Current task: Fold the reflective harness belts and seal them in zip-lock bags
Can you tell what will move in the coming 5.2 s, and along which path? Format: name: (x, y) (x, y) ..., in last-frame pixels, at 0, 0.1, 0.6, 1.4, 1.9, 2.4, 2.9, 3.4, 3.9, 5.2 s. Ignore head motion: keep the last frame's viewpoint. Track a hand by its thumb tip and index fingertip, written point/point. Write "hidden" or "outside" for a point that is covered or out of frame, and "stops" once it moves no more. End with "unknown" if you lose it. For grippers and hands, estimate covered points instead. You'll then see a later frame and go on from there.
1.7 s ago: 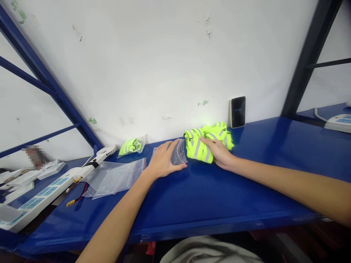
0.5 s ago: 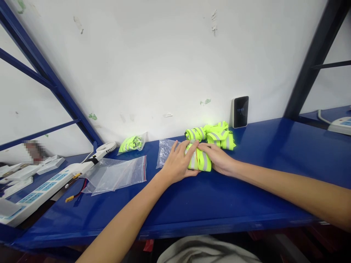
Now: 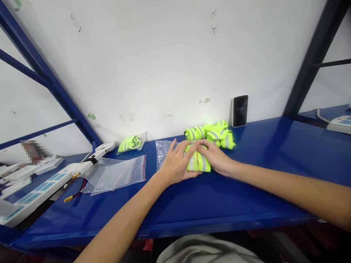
yellow reflective harness belt: (198, 161) (198, 160) (197, 161) (192, 155) (190, 157) (173, 158) (167, 158) (180, 153) (189, 172) (198, 179)
clear zip-lock bag: (166, 153) (167, 154) (169, 154) (163, 153) (165, 153) (174, 158) (171, 156) (180, 148) (187, 167) (195, 177)
left hand: (201, 173)/(199, 142) (202, 173)/(196, 140) (200, 171)/(200, 143) (194, 164)/(192, 139) (195, 167)/(195, 143) (205, 168)/(210, 150) (201, 168)/(208, 151) (186, 152)/(174, 129) (177, 147)/(182, 154) (180, 153)/(182, 157)
right hand: (194, 145)/(196, 146) (194, 145)/(197, 144) (199, 152)/(200, 147) (194, 151)/(195, 143) (192, 154)/(191, 148) (191, 158)/(186, 156) (194, 168)/(183, 167) (195, 155)/(200, 158) (201, 142)/(201, 141) (199, 156)/(193, 155)

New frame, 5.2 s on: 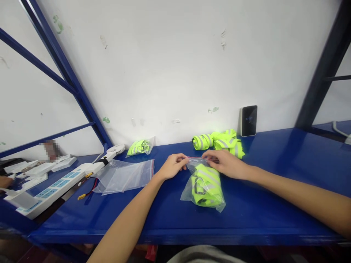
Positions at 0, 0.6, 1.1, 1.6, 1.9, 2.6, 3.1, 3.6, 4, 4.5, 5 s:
yellow reflective harness belt: (207, 186) (205, 186) (205, 186) (216, 197) (216, 200) (214, 200) (212, 197) (209, 196) stops
clear zip-lock bag: (203, 184) (201, 185) (201, 183) (212, 195) (212, 199) (210, 198) (209, 197) (205, 194) stops
left hand: (189, 159)/(190, 163) (191, 162)/(192, 163) (191, 158)/(190, 163) (205, 163)/(203, 168) (203, 163)/(202, 168) (202, 161)/(201, 166) (199, 162)/(199, 166) (198, 163)/(198, 166) (199, 165)/(199, 166) (197, 167)/(200, 169) (200, 167)/(200, 169)
right hand: (208, 163)/(201, 161) (205, 159)/(204, 161) (205, 159)/(202, 157) (206, 165)/(207, 169) (203, 165)/(204, 170) (203, 163)/(203, 168) (204, 163)/(205, 169) (201, 165)/(203, 169) (202, 167)/(203, 168) stops

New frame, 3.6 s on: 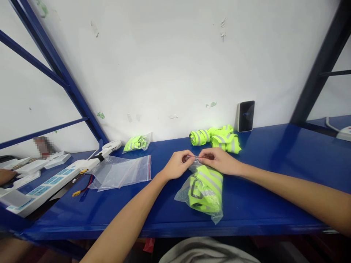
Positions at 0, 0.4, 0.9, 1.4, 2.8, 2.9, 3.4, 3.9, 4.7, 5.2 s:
yellow reflective harness belt: (206, 190) (204, 189) (205, 189) (204, 190) (194, 163) (192, 168) (199, 174) (182, 169) (175, 162) (160, 139)
clear zip-lock bag: (202, 188) (200, 188) (201, 189) (200, 189) (194, 160) (192, 165) (199, 172) (180, 166) (175, 156) (163, 139)
clear zip-lock bag: (127, 172) (127, 172) (127, 172) (127, 172) (127, 172) (127, 172) (127, 172) (127, 172) (127, 172) (118, 173)
left hand: (196, 158)/(195, 161) (196, 160)/(196, 161) (194, 162)/(197, 164) (197, 162)/(197, 165) (174, 147)/(170, 154) (174, 152)/(169, 158) (181, 163)/(174, 168) (158, 155)/(156, 162) (140, 151)/(144, 153) (143, 158)/(148, 159)
right hand: (198, 160)/(200, 164) (199, 162)/(200, 163) (199, 163)/(199, 165) (200, 162)/(200, 165) (209, 152)/(212, 154) (210, 155)/(215, 159) (220, 164)/(231, 165) unknown

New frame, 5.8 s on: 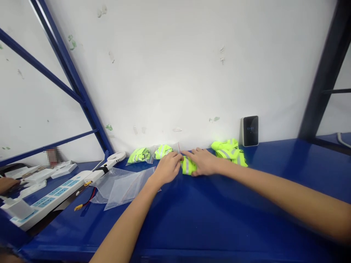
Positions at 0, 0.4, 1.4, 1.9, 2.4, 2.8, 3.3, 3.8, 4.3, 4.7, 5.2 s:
yellow reflective harness belt: (191, 165) (198, 175) (213, 178) (212, 175) (208, 205) (206, 193) (204, 187) (206, 195) (215, 216) (217, 219) (208, 225)
left hand: (180, 161)/(184, 161) (189, 168)/(190, 160) (192, 168)/(194, 166) (201, 181)/(194, 167) (189, 171)/(195, 168) (197, 182)/(198, 169) (190, 168)/(195, 167) (192, 179)/(198, 158) (199, 179)/(200, 161) (193, 165)/(195, 161) (188, 159)/(193, 161)
right hand: (194, 173)/(183, 152) (199, 166)/(195, 153) (206, 181)/(200, 168) (212, 179)/(204, 168) (206, 194)/(196, 189) (222, 168)/(203, 167) (212, 191)/(196, 173) (212, 169)/(200, 163) (207, 163)/(204, 166) (216, 153)/(213, 155) (210, 179)/(198, 164)

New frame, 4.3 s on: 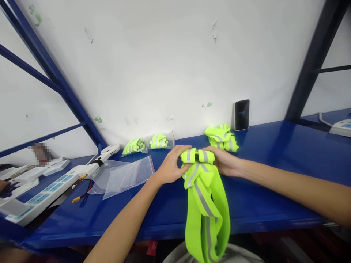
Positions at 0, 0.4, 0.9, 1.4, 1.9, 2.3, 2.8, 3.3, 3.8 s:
yellow reflective harness belt: (204, 194) (210, 195) (203, 197) (209, 198) (201, 196) (198, 199) (201, 199) (203, 200) (204, 203)
left hand: (192, 165)/(193, 149) (186, 152)/(188, 149) (181, 147)/(187, 149) (186, 161)/(189, 142) (187, 153)/(189, 155) (186, 153)/(189, 159) (191, 156)/(192, 151) (194, 157)/(194, 152) (194, 157)/(194, 155)
right hand: (200, 149)/(198, 153) (208, 139)/(206, 142) (203, 164)/(191, 151) (200, 146)/(197, 140) (199, 159)/(195, 150) (201, 155)/(195, 145) (199, 152)/(194, 151) (197, 159)/(193, 154) (195, 156)/(194, 154)

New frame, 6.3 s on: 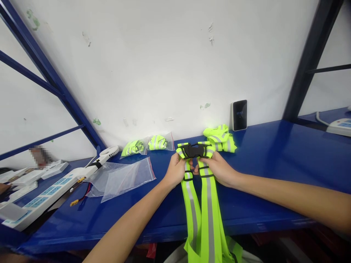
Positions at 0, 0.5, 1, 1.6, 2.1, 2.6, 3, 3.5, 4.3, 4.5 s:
left hand: (191, 156)/(192, 163) (191, 159)/(188, 165) (194, 156)/(194, 165) (195, 153)/(195, 166) (192, 154)/(192, 154) (191, 154)/(187, 150) (190, 153)/(187, 146) (191, 154)/(186, 147) (190, 156)/(186, 153) (189, 158)/(186, 157)
right hand: (195, 159)/(191, 156) (194, 159)/(196, 167) (197, 160)/(199, 162) (195, 162)/(197, 164) (198, 147)/(198, 149) (199, 154)/(196, 138) (198, 155)/(199, 135) (197, 159)/(193, 152) (195, 159)/(192, 149) (199, 146)/(192, 149)

